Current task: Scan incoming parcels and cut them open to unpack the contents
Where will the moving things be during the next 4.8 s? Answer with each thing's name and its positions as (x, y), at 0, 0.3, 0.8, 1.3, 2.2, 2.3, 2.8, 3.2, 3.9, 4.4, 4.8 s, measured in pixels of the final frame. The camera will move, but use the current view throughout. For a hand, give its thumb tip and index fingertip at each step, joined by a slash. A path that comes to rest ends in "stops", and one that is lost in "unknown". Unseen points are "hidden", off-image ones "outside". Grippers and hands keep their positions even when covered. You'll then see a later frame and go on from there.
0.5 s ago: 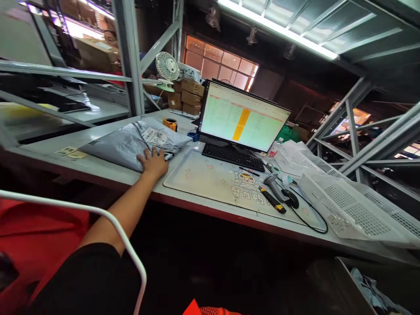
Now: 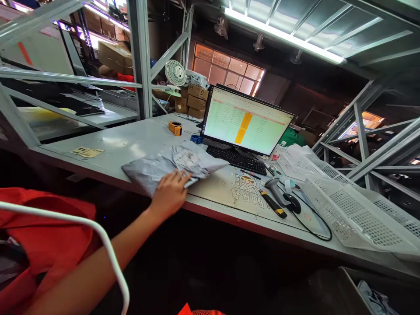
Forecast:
gray plastic mailer bag: (174, 166) (210, 185) (219, 189) (217, 189) (216, 192) (216, 192) (208, 187) (196, 184) (198, 185) (198, 186) (210, 157)
gray handheld barcode scanner: (276, 191) (276, 191) (275, 184) (281, 173) (263, 186) (266, 180) (273, 184) (277, 189) stops
black and yellow utility knife: (273, 205) (273, 205) (273, 205) (273, 205) (273, 205) (273, 205) (273, 205) (273, 205) (273, 205) (264, 191) (277, 193)
left hand: (185, 187)/(191, 175) (211, 203)/(213, 188) (245, 205)/(243, 186) (244, 206)/(244, 193) (251, 219)/(249, 205) (251, 213)/(247, 199) (227, 196)/(223, 181) (215, 189)/(210, 175) (216, 190)/(211, 176) (216, 211)/(216, 186) (190, 169)/(189, 171)

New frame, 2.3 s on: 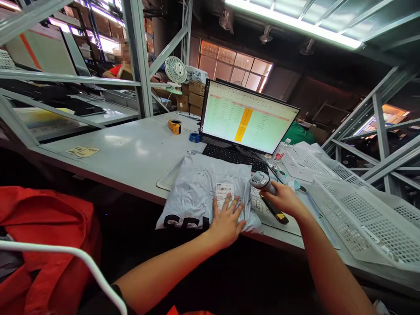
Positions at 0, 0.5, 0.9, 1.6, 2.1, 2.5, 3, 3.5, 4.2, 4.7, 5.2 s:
gray plastic mailer bag: (207, 194) (199, 190) (185, 187) (187, 188) (186, 189) (197, 157) (202, 165) (207, 191) (202, 197) stops
gray handheld barcode scanner: (264, 182) (275, 185) (279, 191) stops
black and yellow utility knife: (276, 212) (276, 212) (276, 212) (276, 212) (263, 193) (276, 196) (229, 177) (265, 199) (270, 207) stops
left hand: (247, 218)/(243, 202) (223, 198)/(219, 181) (210, 190)/(205, 175) (210, 191)/(206, 176) (209, 214)/(210, 187) (177, 169)/(177, 172) (176, 155)/(174, 158) (187, 190)/(174, 201) (216, 196)/(214, 192) (215, 197)/(215, 189) (214, 196)/(214, 195)
right hand: (262, 191)/(265, 190) (273, 191)/(279, 188) (252, 167)/(256, 163) (241, 165)/(249, 161) (258, 193)/(259, 186) (277, 201)/(275, 194) (235, 182)/(226, 171) (268, 205)/(265, 195) (227, 182)/(219, 175) (223, 186)/(213, 178) (222, 189)/(212, 179)

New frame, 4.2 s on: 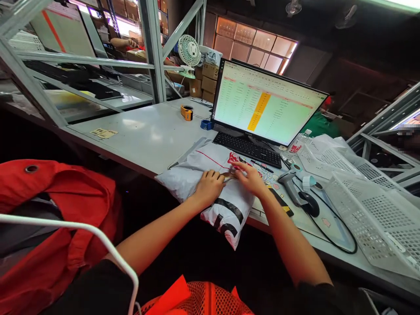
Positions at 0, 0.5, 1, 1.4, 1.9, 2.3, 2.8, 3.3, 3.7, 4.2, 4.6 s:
gray plastic mailer bag: (210, 186) (208, 189) (210, 187) (207, 189) (209, 189) (208, 189) (208, 189) (208, 191) (208, 194) (207, 198) (201, 192)
left hand: (224, 186)/(223, 181) (223, 186)/(223, 179) (222, 186)/(223, 184) (226, 192)/(221, 191) (223, 187)/(223, 185) (226, 192)/(225, 195) (224, 193)/(223, 193) (221, 205)/(218, 208) (219, 200)/(218, 198) (225, 196)/(220, 199) (225, 197)/(217, 197)
right hand: (236, 173)/(228, 165) (232, 176)/(222, 168) (230, 179)/(221, 169) (231, 182)/(222, 171) (229, 184)/(222, 172) (228, 185)/(224, 174) (223, 189)/(226, 174) (220, 186)/(226, 175) (222, 192)/(219, 170) (217, 172)/(212, 163) (224, 163)/(219, 153)

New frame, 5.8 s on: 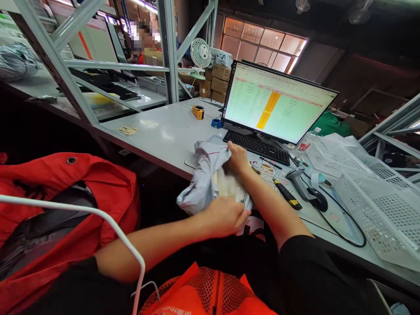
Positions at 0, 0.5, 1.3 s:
gray plastic mailer bag: (215, 184) (236, 201) (219, 200)
yellow and white beauty pouch: (228, 186) (249, 188) (235, 187)
left hand: (249, 210)/(237, 214) (236, 270)/(223, 281) (227, 201)/(240, 182)
right hand: (225, 151)/(227, 149) (253, 144)/(255, 145) (261, 177)/(263, 172)

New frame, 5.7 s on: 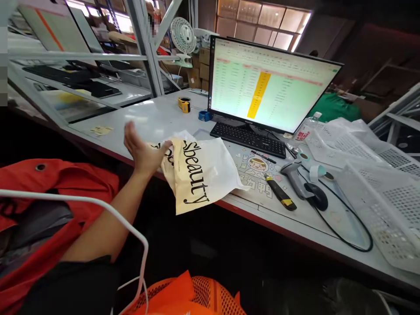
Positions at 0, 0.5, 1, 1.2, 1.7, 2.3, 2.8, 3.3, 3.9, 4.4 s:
gray handheld barcode scanner: (295, 179) (295, 179) (292, 172) (295, 168) (267, 196) (285, 181) (307, 186) (273, 218) (292, 170) (293, 180)
yellow and white beauty pouch: (207, 173) (209, 171) (232, 172) (224, 178) (216, 180) (216, 180) (216, 180) (216, 180) (190, 166) (193, 163)
yellow and white beauty pouch: (169, 156) (169, 156) (169, 156) (169, 156) (165, 164) (159, 79) (230, 176) (228, 176) (191, 155) (196, 156)
left hand: (181, 151)/(156, 127) (200, 194)/(211, 189) (202, 141)/(204, 144) (195, 150)/(191, 152) (166, 151)/(144, 146) (160, 122)/(120, 70) (227, 216)/(240, 204) (224, 209)/(229, 205) (204, 169)/(208, 158) (198, 178)/(213, 166)

